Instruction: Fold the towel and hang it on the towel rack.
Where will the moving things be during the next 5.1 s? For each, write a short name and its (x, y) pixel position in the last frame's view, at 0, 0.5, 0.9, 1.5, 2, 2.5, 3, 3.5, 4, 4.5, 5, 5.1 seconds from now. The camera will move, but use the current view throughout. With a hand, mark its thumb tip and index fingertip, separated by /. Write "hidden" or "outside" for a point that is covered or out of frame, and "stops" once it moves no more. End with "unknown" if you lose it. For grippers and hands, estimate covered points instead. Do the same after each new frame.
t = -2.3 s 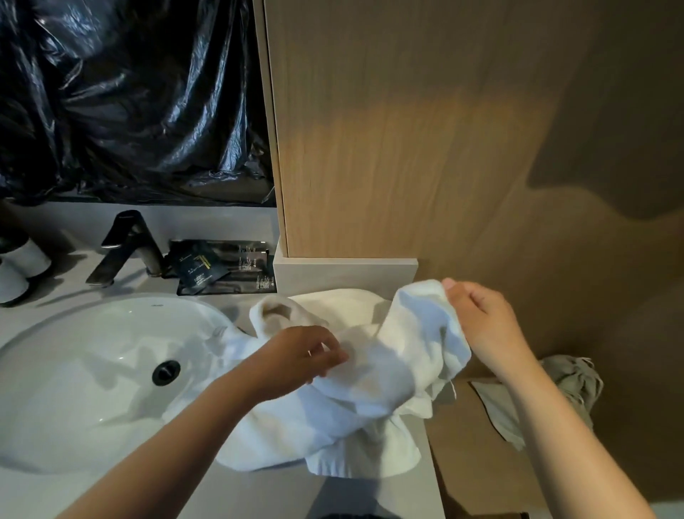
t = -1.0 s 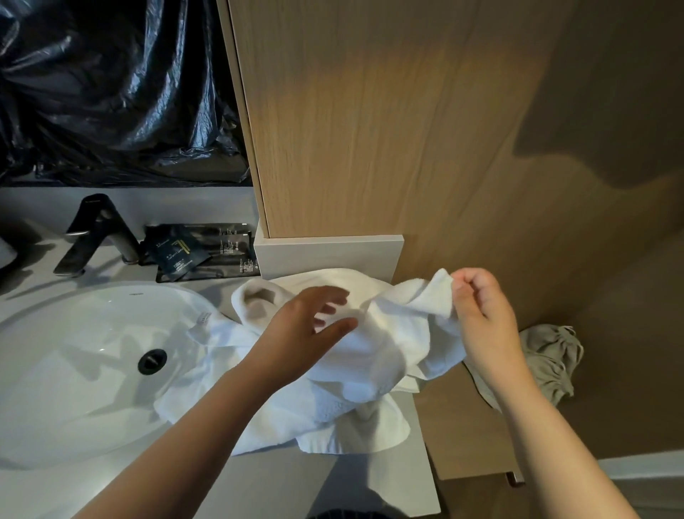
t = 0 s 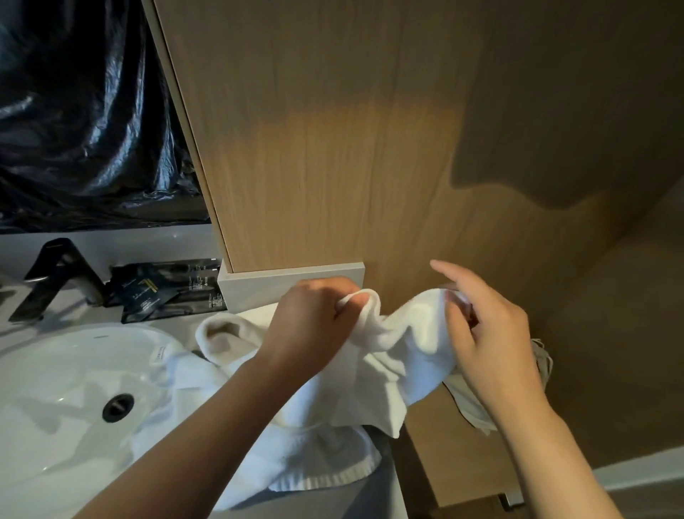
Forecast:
white towel: (331, 391) (322, 384) (305, 410) (288, 413) (316, 391) (325, 382) (314, 364) (339, 264) (378, 231) (355, 266) (338, 309) (332, 320)
left hand: (360, 292)/(346, 314) (343, 306)/(320, 330) (364, 311)/(365, 333) (326, 314)/(322, 325) (299, 339)/(268, 342) (284, 331)/(266, 333) (309, 273)/(300, 266) (299, 147)/(291, 154) (292, 97)/(297, 96) (302, 165)/(284, 180) (300, 238)/(280, 268) (319, 251)/(302, 279)
right hand: (447, 300)/(434, 266) (464, 303)/(454, 286) (380, 324)/(377, 329) (341, 329)/(336, 277) (432, 260)/(439, 284) (442, 274)/(447, 295) (347, 303)/(354, 304) (451, 111)/(447, 124) (467, 80)/(464, 109) (448, 134)/(451, 151) (386, 240)/(401, 188) (341, 283)/(343, 231)

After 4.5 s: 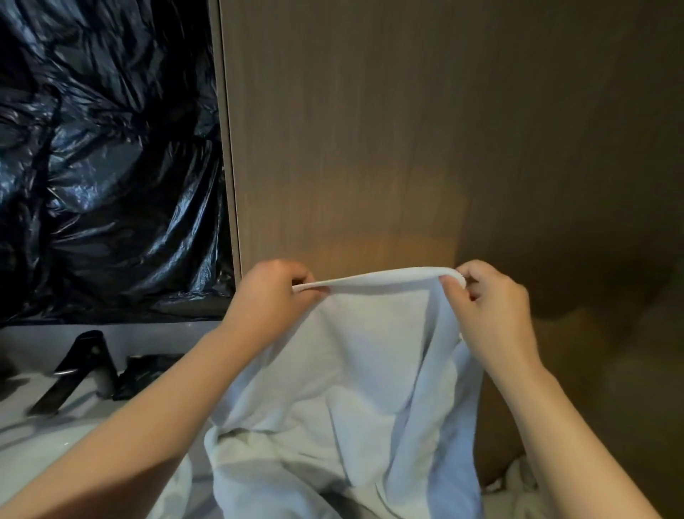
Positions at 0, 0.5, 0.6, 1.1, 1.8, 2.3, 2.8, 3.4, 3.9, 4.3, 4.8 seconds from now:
white towel: (369, 380) (354, 423) (349, 435) (333, 460) (350, 447) (356, 456) (349, 449) (362, 494) (364, 498) (359, 493) (361, 483)
left hand: (326, 289)/(311, 301) (323, 354)/(303, 379) (339, 366)/(322, 392) (320, 409)/(330, 419) (299, 402)/(300, 411) (320, 432)/(318, 406) (297, 393)/(308, 391) (336, 411)/(358, 412) (338, 412)/(361, 419) (341, 412)/(352, 402) (330, 365)/(347, 364)
right hand: (444, 273)/(447, 285) (396, 358)/(408, 313) (357, 397)/(360, 348) (338, 417)/(331, 368) (379, 386)/(383, 388) (373, 409)/(373, 407) (372, 397)/(374, 404) (357, 415)/(354, 420) (359, 407)/(354, 408) (353, 407)/(353, 414) (346, 378)/(349, 396)

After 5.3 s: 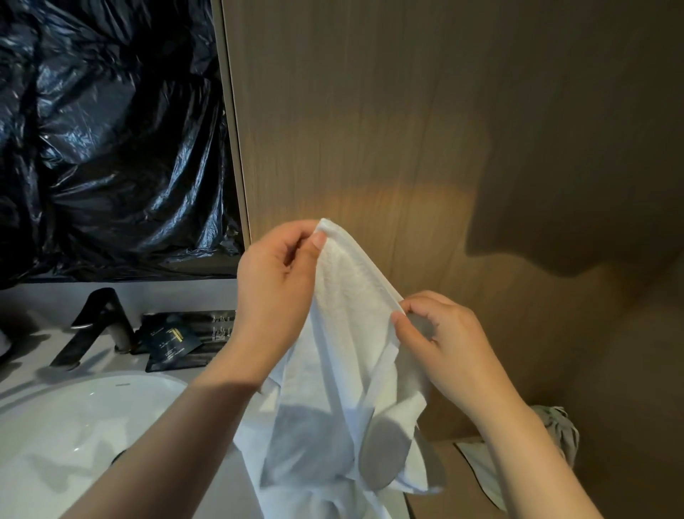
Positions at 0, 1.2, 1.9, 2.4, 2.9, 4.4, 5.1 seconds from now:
white towel: (342, 375) (358, 355) (345, 361) (342, 366) (332, 370) (335, 373) (338, 369)
left hand: (316, 233)/(331, 229) (254, 218)/(270, 223) (245, 224)/(253, 223) (251, 228)/(258, 229) (253, 231)/(264, 232) (253, 237)/(262, 238) (255, 233)/(267, 234)
right hand: (393, 312)/(384, 325) (456, 301)/(469, 323) (463, 337)/(462, 341) (454, 346)/(445, 348) (440, 319)/(433, 338) (441, 382)/(441, 384) (471, 371)/(470, 365)

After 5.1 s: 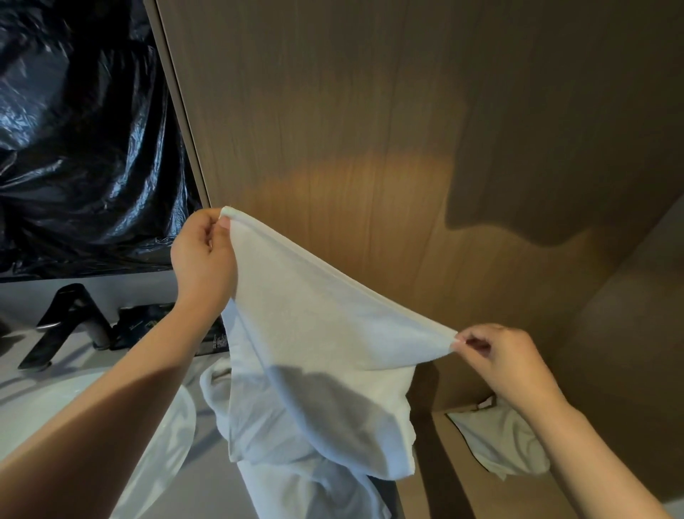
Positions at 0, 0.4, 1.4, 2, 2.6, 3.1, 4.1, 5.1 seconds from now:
white towel: (315, 353) (347, 321) (350, 305) (333, 370) (329, 378) (351, 343) (405, 326) (388, 353)
left hand: (218, 217)/(231, 217) (202, 183)/(211, 180) (241, 141)/(251, 155) (332, 294)/(342, 295) (334, 333)/(323, 334) (329, 323)/(322, 336) (319, 325)/(309, 345) (290, 355)/(279, 339)
right hand: (453, 346)/(452, 340) (526, 207)/(527, 197) (487, 205)/(488, 192) (355, 295)/(341, 282) (353, 300)/(347, 301) (414, 224)/(405, 223) (484, 126)/(475, 129) (503, 167)/(495, 168)

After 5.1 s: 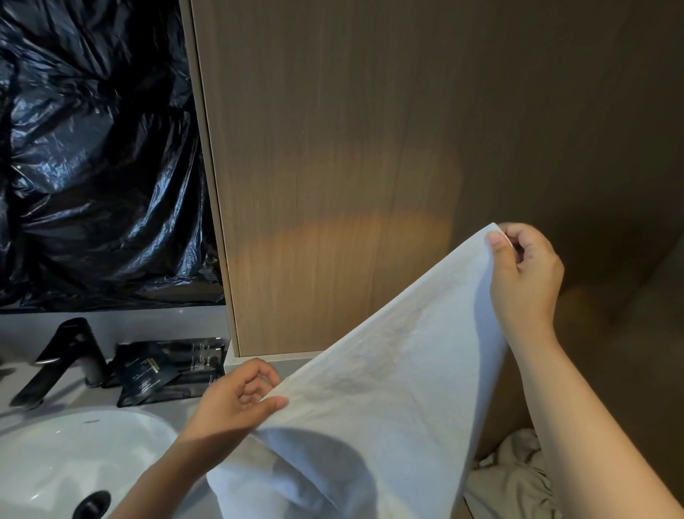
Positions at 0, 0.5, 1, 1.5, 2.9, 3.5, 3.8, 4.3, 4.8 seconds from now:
white towel: (390, 407) (378, 392) (364, 350) (349, 300) (342, 413) (331, 417) (327, 416) (338, 415) (345, 413)
left hand: (292, 404)/(282, 387) (264, 361)/(269, 364) (219, 264)/(226, 275) (190, 146)/(190, 164) (355, 333)/(346, 325) (346, 340)/(338, 329) (347, 330)/(336, 332) (332, 354)/(327, 349) (337, 373)/(329, 365)
right hand: (497, 232)/(490, 233) (515, 229)/(507, 229) (531, 231)/(520, 232) (555, 189)/(545, 187) (371, 342)/(374, 342) (360, 345)/(348, 340) (354, 347)/(343, 336) (353, 334)/(353, 336) (378, 318)/(375, 327)

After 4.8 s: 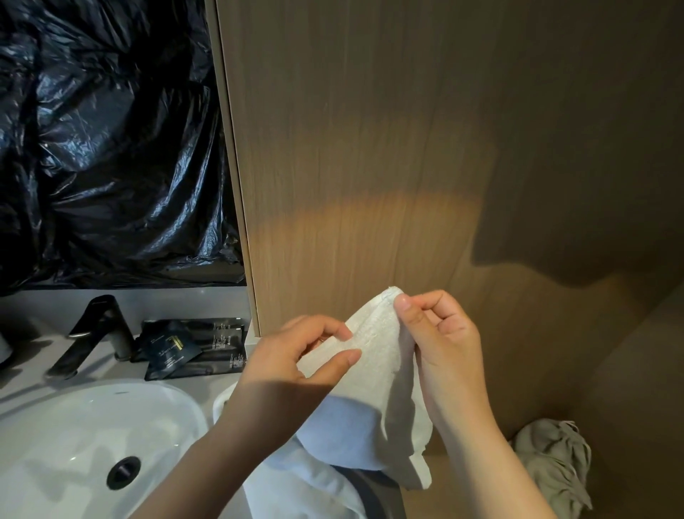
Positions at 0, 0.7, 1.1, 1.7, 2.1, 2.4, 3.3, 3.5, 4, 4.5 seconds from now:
white towel: (369, 396) (404, 349) (432, 334) (410, 288) (407, 277) (383, 294) (421, 341) (415, 352) (368, 397) (369, 412)
left hand: (361, 355)/(353, 347) (356, 326)/(339, 348) (319, 307)/(312, 325) (279, 163)/(275, 155) (254, 123)/(251, 130) (240, 133)/(234, 135) (364, 187)/(363, 203) (396, 204)/(398, 219) (365, 278)/(380, 280) (357, 290)/(373, 287)
right hand: (404, 300)/(399, 310) (501, 191)/(492, 178) (554, 156)/(544, 144) (622, 157)/(616, 147) (641, 152)/(636, 138) (611, 169)/(601, 157) (546, 203)/(547, 193) (478, 214)/(479, 208) (413, 291)/(396, 262) (384, 311)/(393, 296)

